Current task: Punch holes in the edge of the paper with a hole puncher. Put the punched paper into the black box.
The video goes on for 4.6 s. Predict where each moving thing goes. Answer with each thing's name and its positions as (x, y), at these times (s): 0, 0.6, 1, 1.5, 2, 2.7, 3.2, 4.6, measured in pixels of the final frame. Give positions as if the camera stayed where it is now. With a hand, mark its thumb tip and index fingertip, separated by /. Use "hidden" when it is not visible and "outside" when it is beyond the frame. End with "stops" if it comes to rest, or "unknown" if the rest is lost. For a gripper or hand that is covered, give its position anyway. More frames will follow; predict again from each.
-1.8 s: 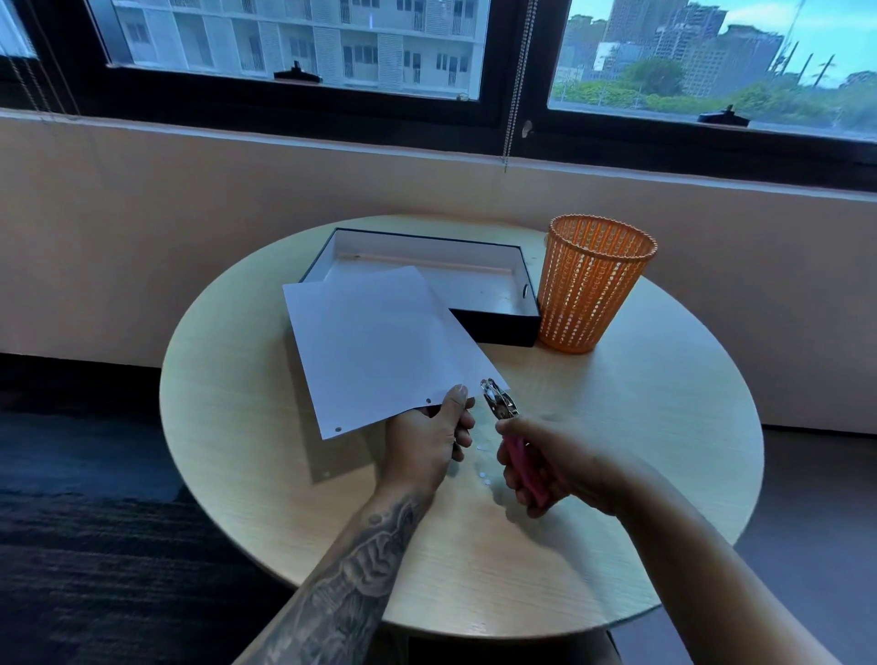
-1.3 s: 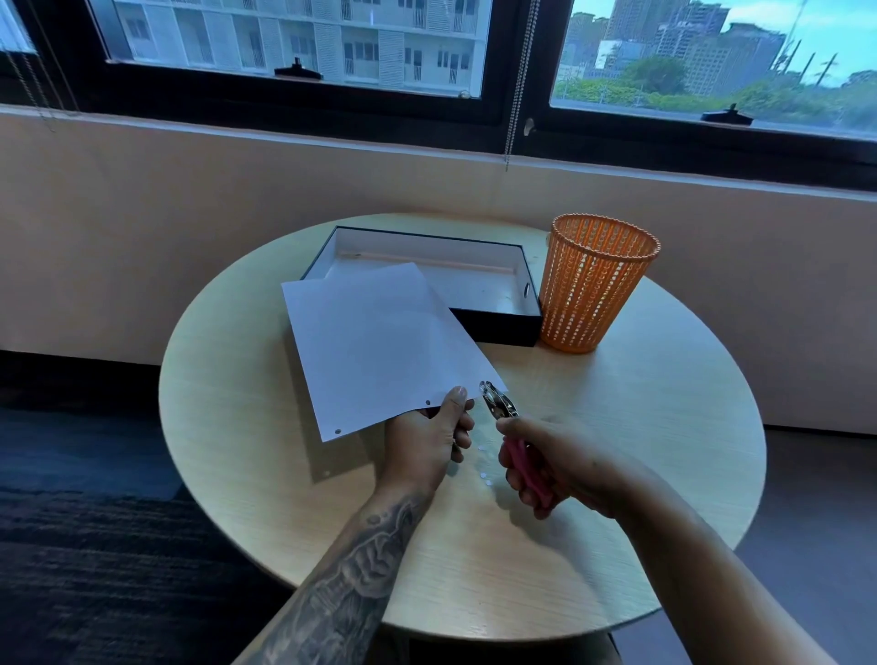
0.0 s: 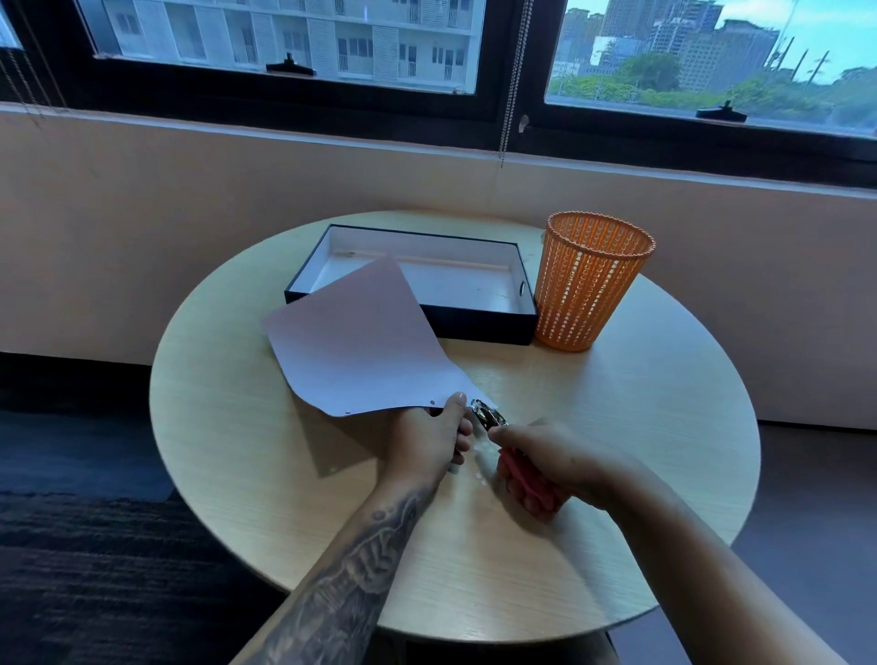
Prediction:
white paper sheets: (367, 343) (369, 345) (368, 346) (370, 353) (379, 358) (442, 230) (455, 255) (417, 257)
pink-handled hole puncher: (513, 459) (515, 461) (556, 452) (566, 431) (571, 437) (579, 445) stops
left hand: (462, 393)/(472, 429) (463, 395)/(474, 430) (458, 393)/(467, 427) (449, 397)/(462, 421) (449, 406)/(451, 444) (368, 242)/(377, 239) (391, 264)/(398, 258) (335, 239)/(341, 231)
right hand: (490, 432)/(501, 475) (491, 434)/(503, 476) (543, 426)/(546, 457) (543, 426)/(574, 418) (433, 350)/(439, 361) (510, 247)/(505, 229) (514, 274)/(513, 255) (500, 262)/(510, 247)

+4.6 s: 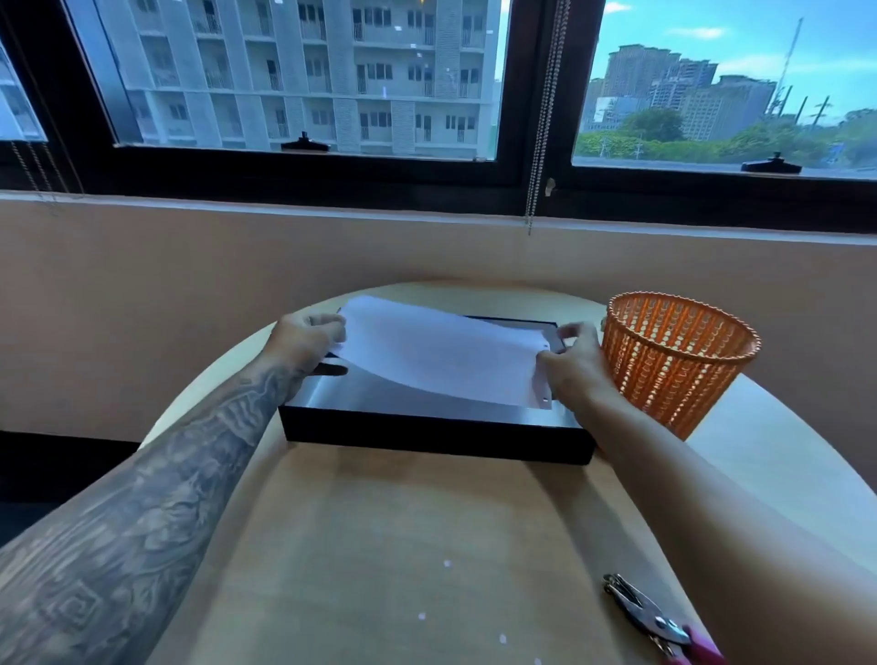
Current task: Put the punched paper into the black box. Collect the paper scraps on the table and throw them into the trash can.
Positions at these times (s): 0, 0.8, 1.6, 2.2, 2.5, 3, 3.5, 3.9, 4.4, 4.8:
white paper sheets: (441, 352) (438, 380) stops
left hand: (342, 336)/(349, 326) (359, 384)/(348, 390) (400, 609)/(421, 607) (439, 615)/(454, 601) outside (425, 612)/(445, 584) (382, 635)/(429, 602) outside/(512, 661) (406, 572)/(443, 561) outside/(511, 658)
right hand: (544, 356)/(553, 336) (520, 391)/(533, 397) (519, 644)/(484, 619) outside/(571, 660) outside outside outside outside stops

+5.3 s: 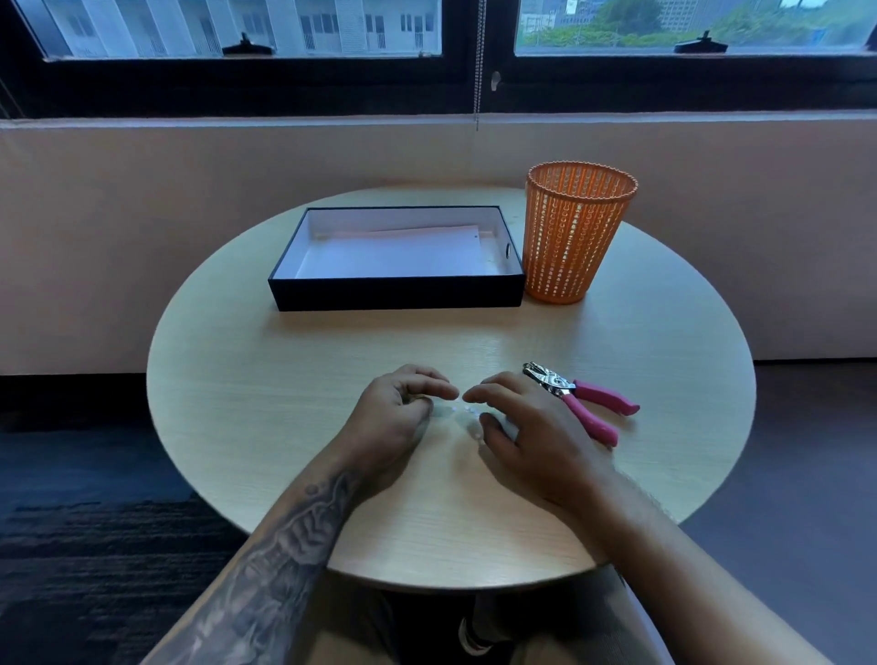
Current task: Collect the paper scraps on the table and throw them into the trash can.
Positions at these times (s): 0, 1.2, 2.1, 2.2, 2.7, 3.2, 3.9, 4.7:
small paper scraps: (467, 417) (467, 417) (477, 429) (473, 428) (477, 428) (477, 434) (473, 425) (479, 422)
left hand: (421, 409)/(457, 402) (446, 407)/(461, 402) (438, 404)/(455, 395) (443, 406)/(454, 397) (444, 407)/(452, 397) (444, 406)/(452, 400) (443, 407)/(451, 401) (495, 247)/(502, 235)
right hand: (487, 416)/(467, 399) (509, 426)/(493, 427) (499, 423)/(471, 422) (488, 430)/(474, 412) (496, 414)/(462, 423) (499, 414)/(476, 411) (471, 418)/(482, 423) (546, 238)/(548, 247)

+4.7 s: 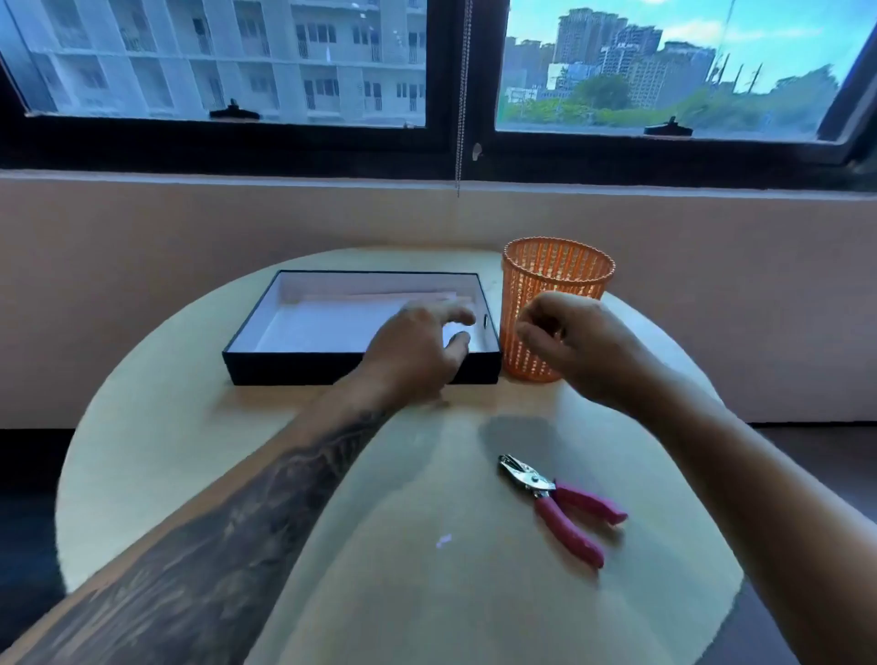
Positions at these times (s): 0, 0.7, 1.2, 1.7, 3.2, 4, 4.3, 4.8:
left hand: (466, 333)/(474, 318) (531, 273)/(536, 269) (531, 271)/(536, 264) (530, 274)/(536, 265) (428, 490)/(430, 474) (426, 487)/(431, 470) (428, 488)/(432, 470) (427, 466)/(435, 455)
right hand: (519, 327)/(522, 337) (565, 246)/(563, 253) (565, 266)/(561, 264) (566, 260)/(556, 259) (437, 540)/(450, 541) (448, 544)/(451, 549) (440, 534)/(452, 543) (491, 451)/(493, 466)

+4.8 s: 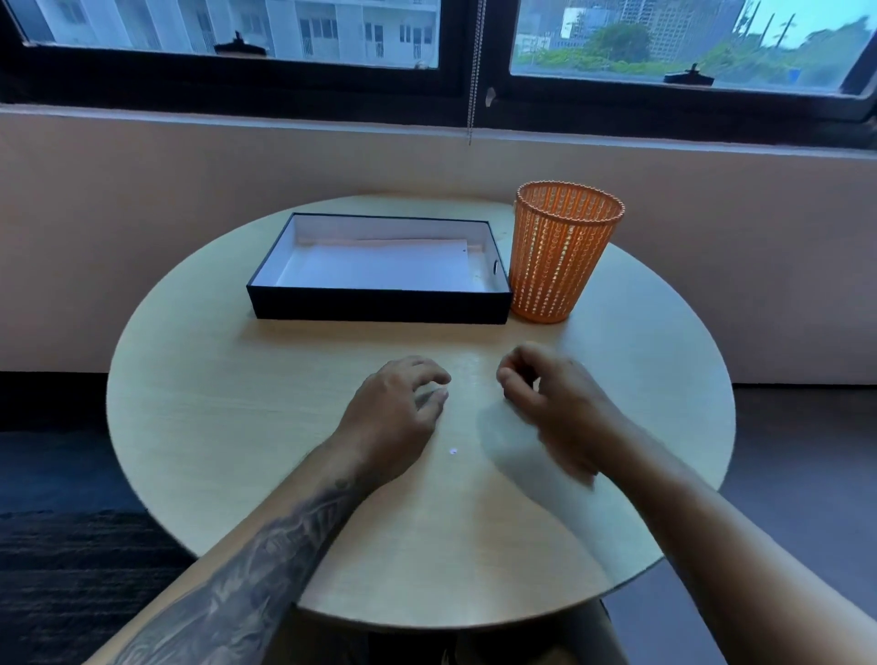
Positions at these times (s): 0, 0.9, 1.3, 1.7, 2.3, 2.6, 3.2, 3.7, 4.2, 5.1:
left hand: (442, 389)/(448, 380) (538, 224)/(548, 207) (538, 227)/(547, 204) (541, 229)/(547, 202) (512, 279)/(518, 255) (450, 368)/(454, 356) (439, 391)/(443, 380) stops
right hand: (502, 373)/(504, 385) (579, 195)/(573, 200) (583, 200)/(571, 192) (575, 210)/(570, 189) (558, 214)/(552, 202) (479, 359)/(470, 351) (468, 457)/(452, 467) (479, 444)/(458, 438) (472, 458)/(454, 458) (484, 443)/(475, 431)

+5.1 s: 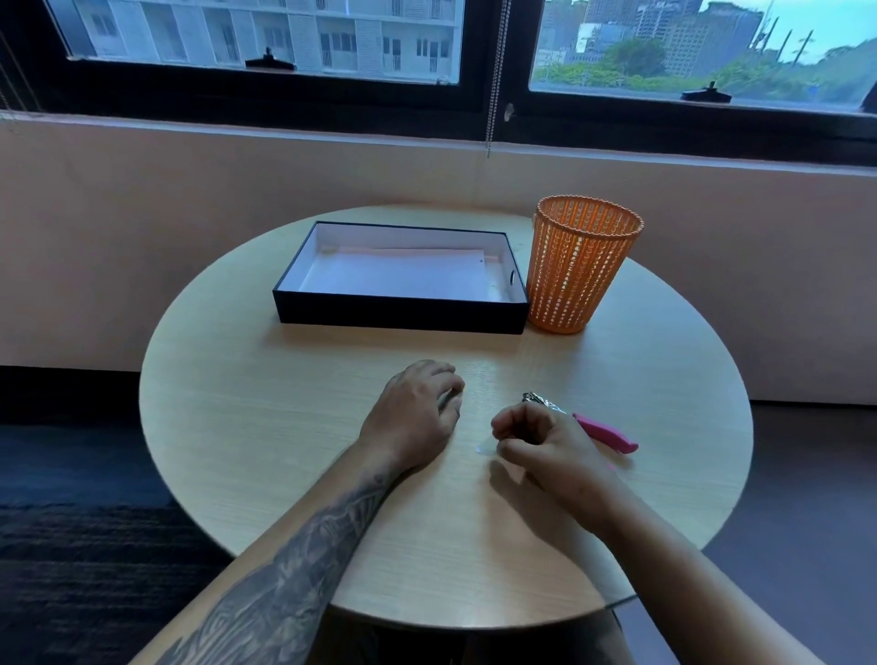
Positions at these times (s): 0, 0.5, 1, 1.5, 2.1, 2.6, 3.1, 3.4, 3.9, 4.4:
left hand: (457, 394)/(462, 384) (458, 395)/(462, 385) (456, 435)/(480, 437) (468, 438)/(482, 452) (465, 372)/(465, 364) (536, 230)/(535, 226) (579, 203)/(577, 202) (578, 203)/(583, 205) (575, 216)/(581, 214) (578, 208)/(581, 204)
right hand: (502, 449)/(494, 437) (486, 450)/(494, 440) (496, 438)/(502, 443) (504, 433)/(510, 439) (513, 429)/(516, 431) (599, 236)/(605, 235) (603, 208)/(598, 205) (608, 217)/(599, 214) (599, 226)/(605, 222) (599, 221)/(597, 218)

